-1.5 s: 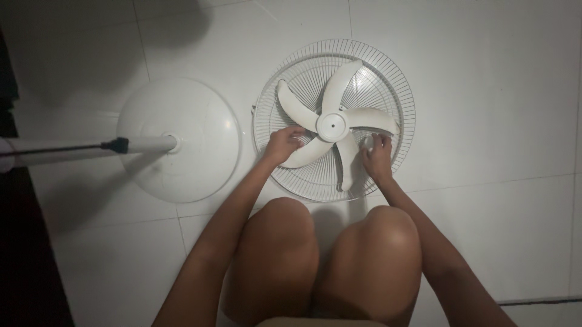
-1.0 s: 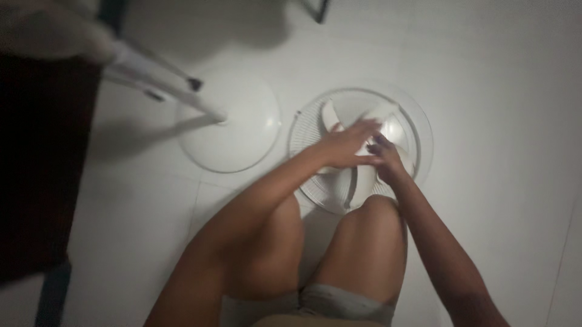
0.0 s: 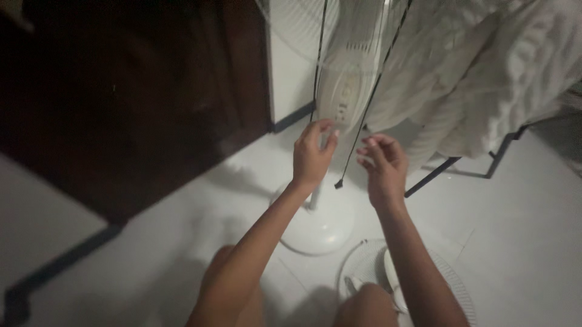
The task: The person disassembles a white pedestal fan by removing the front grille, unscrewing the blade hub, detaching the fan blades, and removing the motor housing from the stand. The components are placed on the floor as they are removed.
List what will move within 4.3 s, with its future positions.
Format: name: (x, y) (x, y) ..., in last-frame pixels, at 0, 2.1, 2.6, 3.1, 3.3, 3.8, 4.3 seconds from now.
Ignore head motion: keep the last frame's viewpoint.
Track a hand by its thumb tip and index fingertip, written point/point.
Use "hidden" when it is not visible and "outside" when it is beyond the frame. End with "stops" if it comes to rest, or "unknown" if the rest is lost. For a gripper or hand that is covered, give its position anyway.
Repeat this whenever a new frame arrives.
white wire rear fan grille: (305, 23) hidden hidden hidden outside outside outside
white plastic grille lock nut: hidden (424, 17) (452, 24) (477, 15) (467, 20) (458, 28) (471, 11)
right hand: (374, 142)/(375, 139) outside/(395, 46) outside/(433, 42) outside/(467, 54) outside/(454, 57) (460, 4)/(446, 56) outside/(438, 26)

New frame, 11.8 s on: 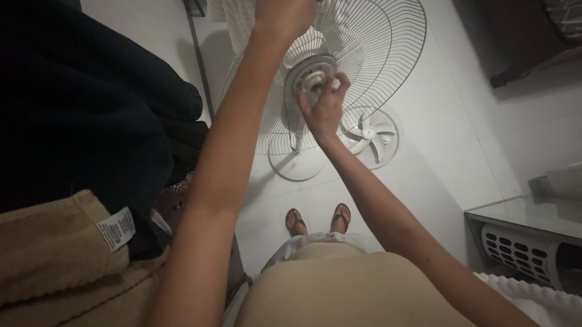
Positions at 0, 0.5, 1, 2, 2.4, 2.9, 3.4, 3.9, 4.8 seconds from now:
white wire rear fan grille: hidden (323, 72) (328, 74) (436, 134) (401, 135) (374, 146) (369, 149) (374, 130) (374, 130)
white plastic grille lock nut: (315, 84) (314, 85) (319, 81) (452, 164) (406, 155) (373, 150) (369, 153) (386, 127) (386, 127)
right hand: (302, 92)/(326, 71) (304, 96)/(320, 71) (307, 95)/(321, 68) (457, 152)/(457, 147) (400, 161)/(411, 144) (369, 158)/(377, 142) (365, 164)/(369, 148) (354, 168)/(357, 162) (336, 81)/(339, 58)

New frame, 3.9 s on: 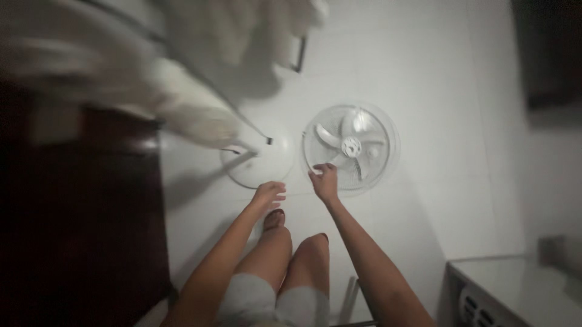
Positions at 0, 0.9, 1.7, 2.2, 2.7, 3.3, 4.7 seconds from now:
thin black grille rim strip: (173, 55) (173, 55) (311, 7) (446, 55) (392, 91) (347, 141) (308, 124)
left hand: (279, 188)/(281, 185) (126, 53)/(102, 26) unknown
right hand: (309, 172)/(315, 166) (233, 27)/outside unknown

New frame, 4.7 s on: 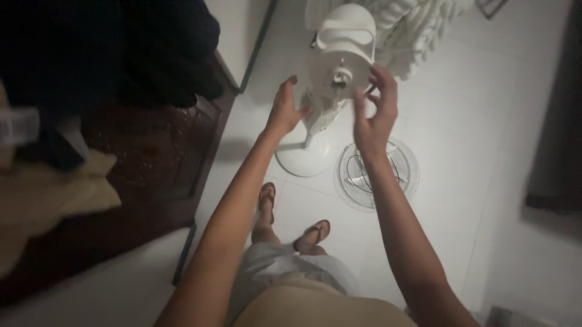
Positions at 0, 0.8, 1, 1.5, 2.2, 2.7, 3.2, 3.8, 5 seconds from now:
white pedestal fan stand with motor: (324, 107) (374, 105) (392, 106) (425, 115) (460, 129) (500, 133) (534, 160) (507, 172) (439, 68)
left hand: (310, 108)/(294, 76) (385, 126)/(383, 96) (414, 130)/(407, 96) (470, 132)/(463, 100) (521, 152)/(533, 125) outside outside outside (405, 141)/(417, 121)
right hand: (353, 88)/(374, 64) (402, 80)/(454, 56) (446, 86)/(499, 59) (544, 85)/outside outside outside outside outside (453, 93)/(520, 50)

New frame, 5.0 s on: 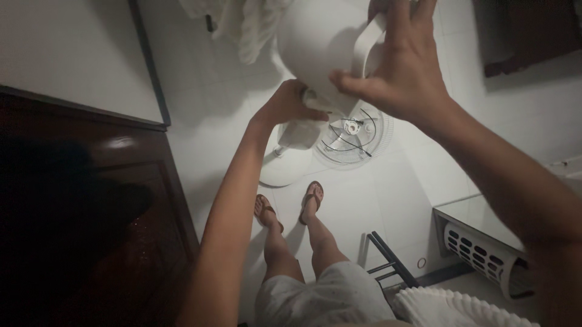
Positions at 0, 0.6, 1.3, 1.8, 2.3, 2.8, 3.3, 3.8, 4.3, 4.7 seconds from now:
white pedestal fan stand with motor: (305, 123) (273, 172) (271, 177) (344, 158) stops
left hand: (324, 121)/(323, 89) (283, 132)/(292, 106) (264, 115)/(250, 89) (347, 114)/(364, 116) (393, 121)/(394, 104) (341, 65)/(333, 68) (287, 83)/(279, 68) (323, 136)/(319, 127) (309, 152)/(309, 149) (294, 147)/(291, 139)
right hand: (339, 79)/(380, 2) (291, 98)/(327, 53) (390, 106)/(401, 83) (354, 131)/(356, 110) (426, 108)/(384, 103) (352, 64)/(347, 69) (331, 77)/(326, 50) (384, 131)/(382, 122) (350, 155)/(350, 147) (326, 149)/(329, 139)

